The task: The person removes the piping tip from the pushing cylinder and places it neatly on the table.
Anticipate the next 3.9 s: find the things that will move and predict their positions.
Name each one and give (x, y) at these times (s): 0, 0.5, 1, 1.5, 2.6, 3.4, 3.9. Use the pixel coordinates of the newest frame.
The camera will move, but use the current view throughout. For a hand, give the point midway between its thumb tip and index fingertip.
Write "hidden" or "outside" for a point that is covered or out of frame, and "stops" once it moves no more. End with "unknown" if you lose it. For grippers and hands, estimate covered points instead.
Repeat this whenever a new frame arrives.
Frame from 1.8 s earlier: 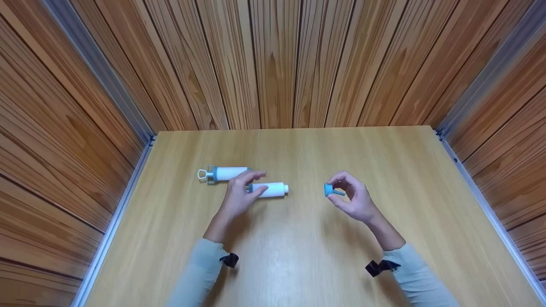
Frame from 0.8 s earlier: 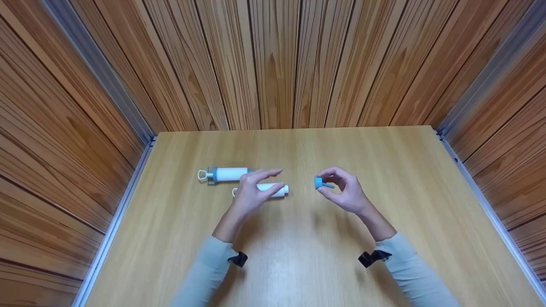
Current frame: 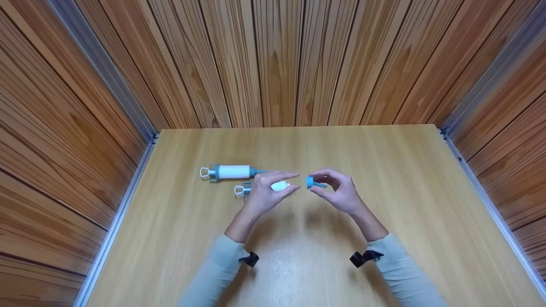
thin blue piping tip: (319, 184) (315, 186) (314, 187) (312, 186) (311, 188) (309, 188) (305, 188)

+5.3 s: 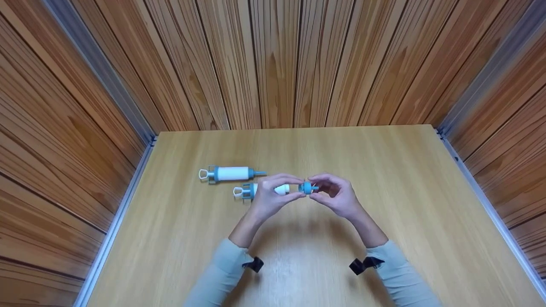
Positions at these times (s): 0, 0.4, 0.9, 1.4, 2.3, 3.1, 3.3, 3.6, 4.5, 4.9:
blue screw ring: (307, 188) (308, 189) (309, 188) (311, 188) (325, 186) (344, 175) (347, 172) (354, 166) (363, 167) (364, 172)
thin blue piping tip: (307, 188) (308, 190) (307, 190) (305, 190) (309, 184) (319, 171) (321, 168) (327, 164) (335, 167) (335, 172)
left hand: (308, 189) (309, 190) (306, 191) (305, 190) (306, 185) (317, 173) (319, 169) (324, 165) (334, 168) (334, 173)
right hand: (314, 189) (314, 191) (315, 190) (316, 190) (331, 188) (350, 178) (354, 174) (362, 169) (369, 168) (370, 172)

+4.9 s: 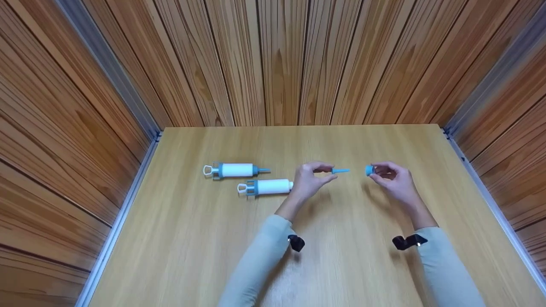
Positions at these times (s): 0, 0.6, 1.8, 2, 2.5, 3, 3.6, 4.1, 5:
blue screw ring: (369, 171) (370, 178) (367, 186) (367, 186) (368, 187) stops
thin blue piping tip: (340, 171) (339, 179) (333, 187) stops
left hand: (339, 171) (338, 179) (333, 188) (333, 188) (334, 188) (333, 188) (333, 188) (335, 182) (314, 165)
right hand: (375, 171) (376, 179) (373, 186) (373, 187) (371, 187) (371, 187) (372, 186) (378, 180) (362, 175)

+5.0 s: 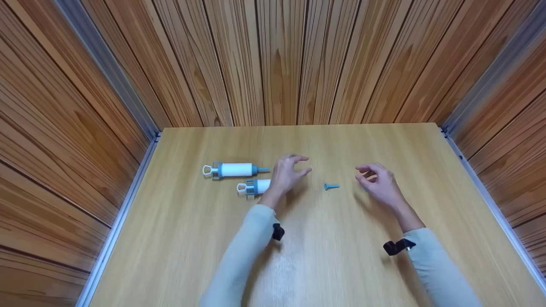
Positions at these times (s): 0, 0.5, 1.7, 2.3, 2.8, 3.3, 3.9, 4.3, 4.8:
left hand: (313, 164) (297, 159) (264, 158) (254, 161) (247, 168) (242, 170) stops
right hand: (361, 174) (346, 174) (321, 180) (328, 177) (333, 177) (343, 173) (350, 169) (351, 166) (348, 164)

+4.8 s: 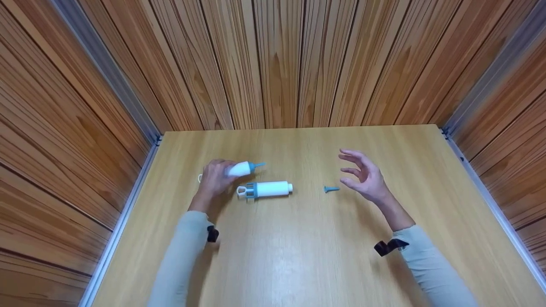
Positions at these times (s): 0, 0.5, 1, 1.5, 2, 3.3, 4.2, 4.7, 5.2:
white piping syringe with blue nozzle: (232, 171) (233, 170) (236, 174) (243, 175) (254, 179) (281, 194) (287, 197) (289, 197) (293, 195)
left hand: (241, 170) (242, 170) (245, 174) (252, 175) (264, 180) (291, 195) (297, 199) (298, 199) (302, 197)
right hand: (347, 167) (344, 166) (343, 170) (341, 175) (333, 188) (314, 199) (315, 200) (319, 198) (322, 196)

